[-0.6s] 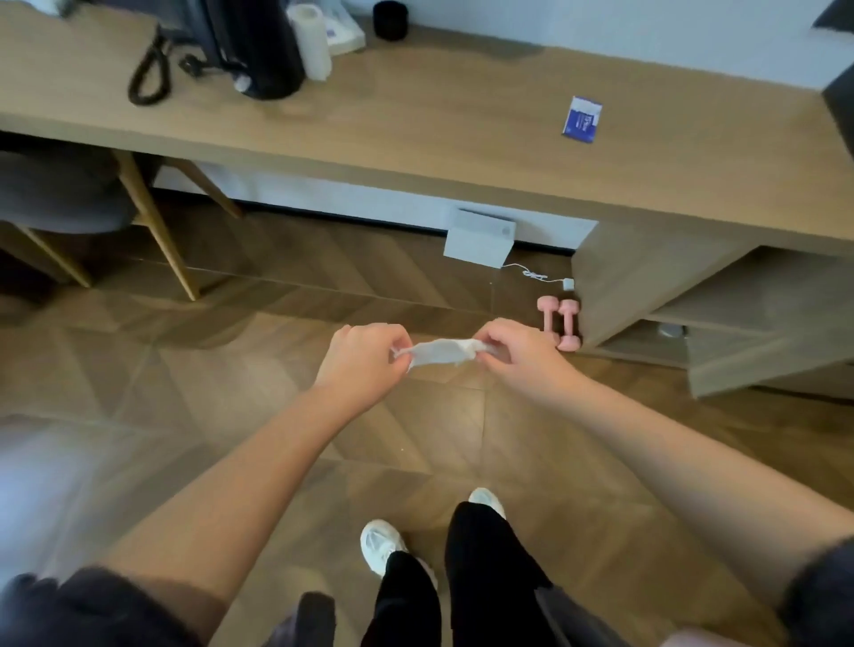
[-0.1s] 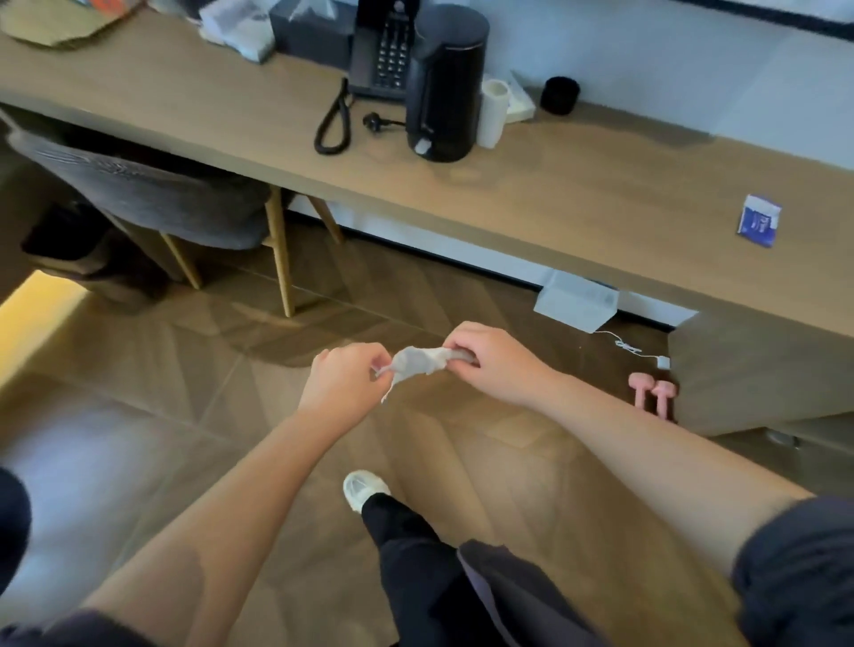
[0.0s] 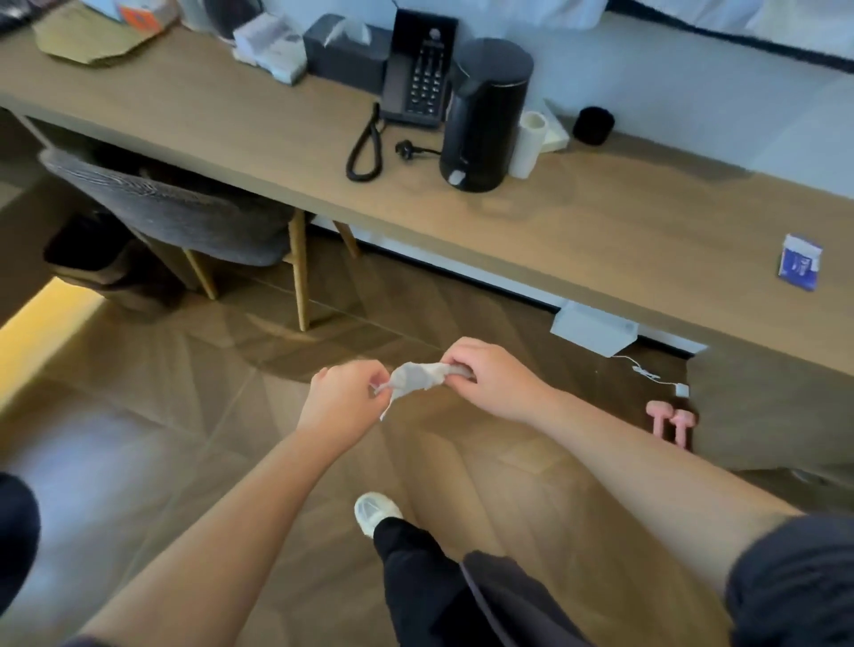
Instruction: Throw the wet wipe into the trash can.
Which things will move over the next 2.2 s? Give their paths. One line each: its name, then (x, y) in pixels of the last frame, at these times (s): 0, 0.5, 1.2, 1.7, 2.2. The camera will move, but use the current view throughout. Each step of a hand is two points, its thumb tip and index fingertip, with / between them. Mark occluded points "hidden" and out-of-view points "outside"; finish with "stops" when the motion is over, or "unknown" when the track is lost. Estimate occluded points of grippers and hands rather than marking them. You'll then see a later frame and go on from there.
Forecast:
white wet wipe: (415, 378) (231, 280) (16, 214) outside (57, 231)
left hand: (385, 385)/(387, 388) (199, 289)/(205, 296) outside outside (28, 230)/(41, 231)
right hand: (446, 372)/(445, 378) (259, 275)/(263, 282) (41, 212)/(38, 216) (6, 183)/(9, 193) (74, 228)/(73, 233)

